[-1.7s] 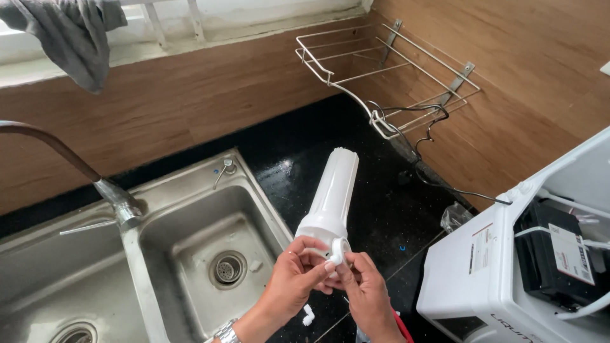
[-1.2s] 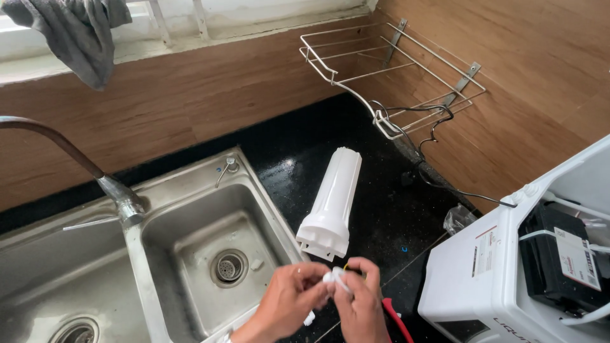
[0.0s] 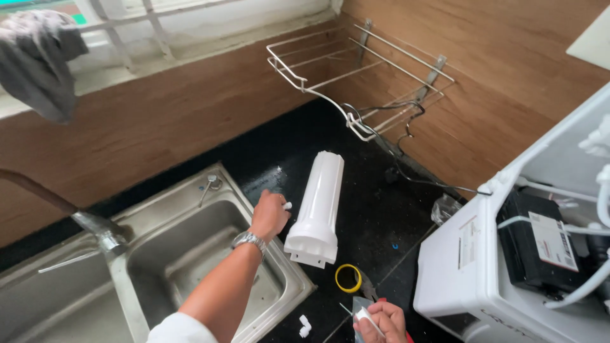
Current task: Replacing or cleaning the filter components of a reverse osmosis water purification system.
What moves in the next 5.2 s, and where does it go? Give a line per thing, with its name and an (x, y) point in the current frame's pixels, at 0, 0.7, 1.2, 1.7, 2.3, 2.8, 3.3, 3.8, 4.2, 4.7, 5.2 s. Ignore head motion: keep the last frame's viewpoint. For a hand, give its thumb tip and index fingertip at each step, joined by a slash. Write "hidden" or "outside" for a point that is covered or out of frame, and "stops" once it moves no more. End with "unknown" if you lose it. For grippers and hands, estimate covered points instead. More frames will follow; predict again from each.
white thread seal tape roll: (367, 322) (354, 307) (287, 265) (289, 270) (329, 260) (336, 277) (319, 269) (338, 265) (334, 250) (312, 246) (308, 246)
small white elbow fitting: (304, 326) (304, 322) (261, 263) (262, 275) (275, 278) (304, 296) (315, 308) (318, 305) (321, 303) (298, 264) (302, 254)
left hand: (290, 216)/(285, 207) (314, 331)/(307, 307) (251, 259)/(262, 255) (270, 285)/(268, 271) (274, 291)/(278, 279) (294, 298)/(302, 289) (306, 303)/(314, 303) (327, 305)/(322, 315) (314, 303)/(325, 301) (291, 270)/(295, 255) (291, 257)/(295, 246)
right hand: (362, 318)/(360, 325) (356, 316)/(348, 306) (293, 274)/(285, 267) (288, 287)/(286, 278) (328, 266)/(333, 265) (339, 282)/(341, 278) (321, 277)/(323, 270) (336, 278)/(340, 269) (327, 258)/(332, 254) (313, 243)/(309, 251) (303, 246)/(304, 249)

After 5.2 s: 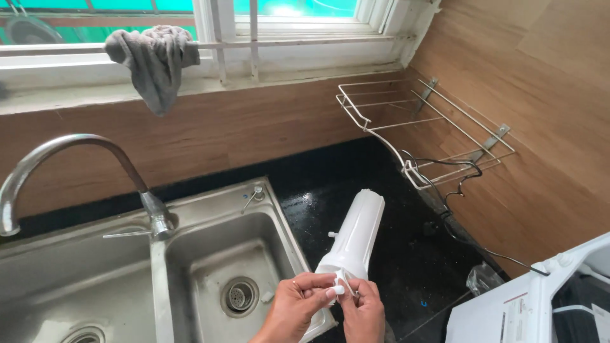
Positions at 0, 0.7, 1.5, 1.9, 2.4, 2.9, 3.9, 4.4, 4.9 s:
white thread seal tape roll: (344, 284) (354, 283) (359, 291) (347, 313) (350, 270) (345, 246) (375, 270) (366, 304) (355, 296)
small white elbow fitting: (337, 290) (344, 297) (339, 291) (336, 285) (342, 296) (337, 289) (349, 267) (350, 279) (350, 271)
left hand: (334, 290)/(338, 280) (340, 296)/(343, 285) (338, 288)/(341, 287) (335, 283)/(336, 283) (343, 300)/(341, 290) (337, 291)/(334, 285) (350, 266)/(345, 262) (348, 274)/(343, 270) (347, 267)/(342, 265)
right hand: (340, 282)/(339, 286) (347, 289)/(349, 288) (348, 300)/(355, 298) (346, 323)/(345, 318) (365, 263)/(340, 265) (343, 260)/(331, 249) (370, 278)/(366, 247) (359, 326)/(347, 313) (344, 313)/(340, 308)

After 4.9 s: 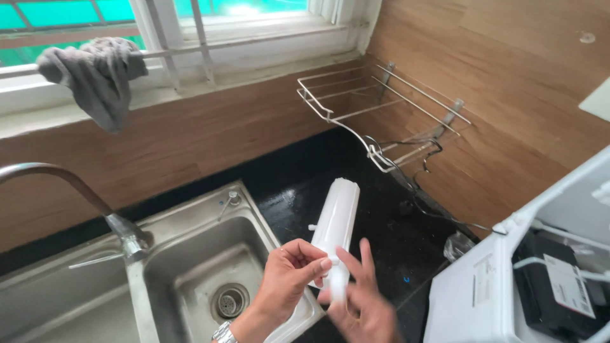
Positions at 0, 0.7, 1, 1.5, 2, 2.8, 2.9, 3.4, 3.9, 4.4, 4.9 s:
white thread seal tape roll: (338, 286) (351, 249) (345, 307) (333, 300) (322, 288) (324, 249) (325, 244) (333, 252) (331, 269) (318, 297) (326, 298)
small white elbow fitting: (330, 262) (341, 283) (335, 267) (325, 266) (313, 266) (316, 281) (322, 289) (327, 283) (319, 271) (310, 261) (314, 266)
left hand: (327, 259)/(322, 258) (340, 279)/(337, 276) (330, 266)/(327, 265) (322, 262)/(318, 261) (309, 265)/(308, 264) (313, 281)/(310, 277) (315, 287)/(312, 284) (322, 280)/(318, 277) (316, 269)/(314, 267) (304, 262)/(301, 260) (310, 265)/(306, 264)
right hand: (330, 304)/(327, 299) (357, 256)/(337, 247) (342, 314)/(336, 304) (336, 312)/(335, 299) (325, 307)/(322, 294) (320, 265)/(312, 256) (337, 246)/(313, 244) (350, 259)/(321, 252) (325, 279)/(316, 269) (315, 312)/(314, 304) (324, 304)/(329, 279)

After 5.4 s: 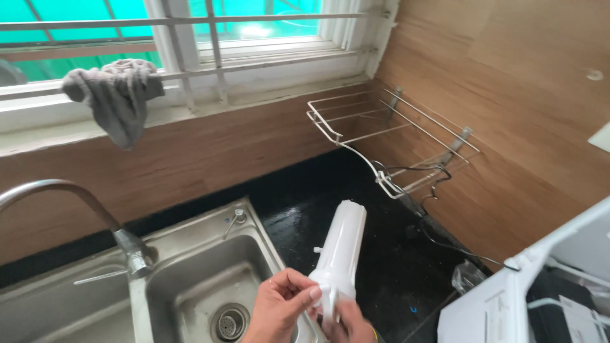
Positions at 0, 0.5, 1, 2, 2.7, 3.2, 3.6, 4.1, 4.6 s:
white thread seal tape roll: (329, 303) (323, 281) (338, 283) (341, 279) (329, 298) (332, 277) (340, 278) (332, 287) (318, 289)
small white elbow fitting: (318, 291) (313, 288) (326, 294) (335, 306) (317, 289) (324, 293) (331, 300) (322, 285) (310, 260)
left hand: (317, 290)/(313, 288) (310, 287)/(307, 288) (324, 292)/(320, 291) (333, 301)/(329, 301) (313, 284)/(312, 285) (321, 291)/(318, 290) (328, 298)/(325, 297) (322, 281)/(319, 281) (306, 257)/(304, 258)
right hand: (332, 307)/(325, 295) (328, 287)/(323, 271) (359, 278)/(338, 284) (358, 282)/(335, 273) (328, 314)/(326, 305) (348, 274)/(326, 266) (335, 293)/(327, 278) (325, 294)/(319, 289) (315, 311)/(306, 301)

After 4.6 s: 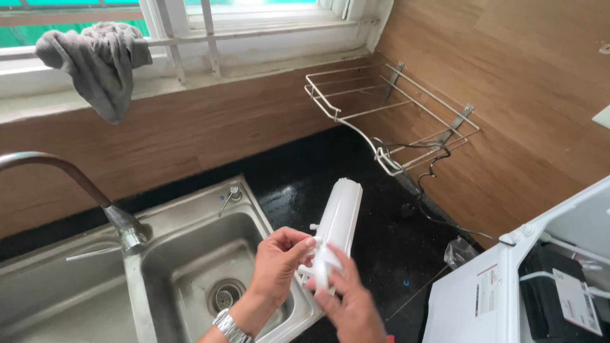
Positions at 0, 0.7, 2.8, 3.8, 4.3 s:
white thread seal tape roll: (321, 272) (335, 263) hidden (386, 328) (386, 328)
small white elbow fitting: (315, 244) (323, 258) (275, 251) (357, 266) (359, 272)
left hand: (310, 240)/(308, 241) (323, 256)/(318, 256) (282, 256)/(277, 250) (320, 277)/(311, 251) (289, 291)/(285, 298)
right hand: (318, 293)/(310, 284) (332, 271)/(323, 269) unknown

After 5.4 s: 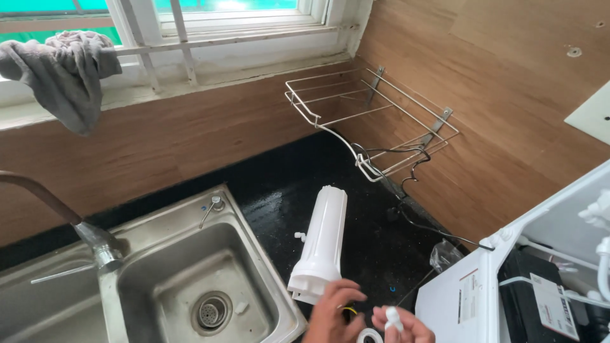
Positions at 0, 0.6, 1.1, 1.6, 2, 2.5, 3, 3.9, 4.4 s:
white cylindrical filter housing: (321, 244) (330, 244) (332, 206) (318, 217) stops
small white elbow fitting: (393, 318) (385, 311) (378, 304) (367, 208) (358, 207) (354, 208) (355, 213) (364, 204) (363, 205)
left hand: (360, 319)/(359, 294) (313, 302)/(334, 257) (327, 218)/(326, 174) (318, 199)/(330, 169) (340, 195)/(339, 170) (352, 188)/(335, 172) stops

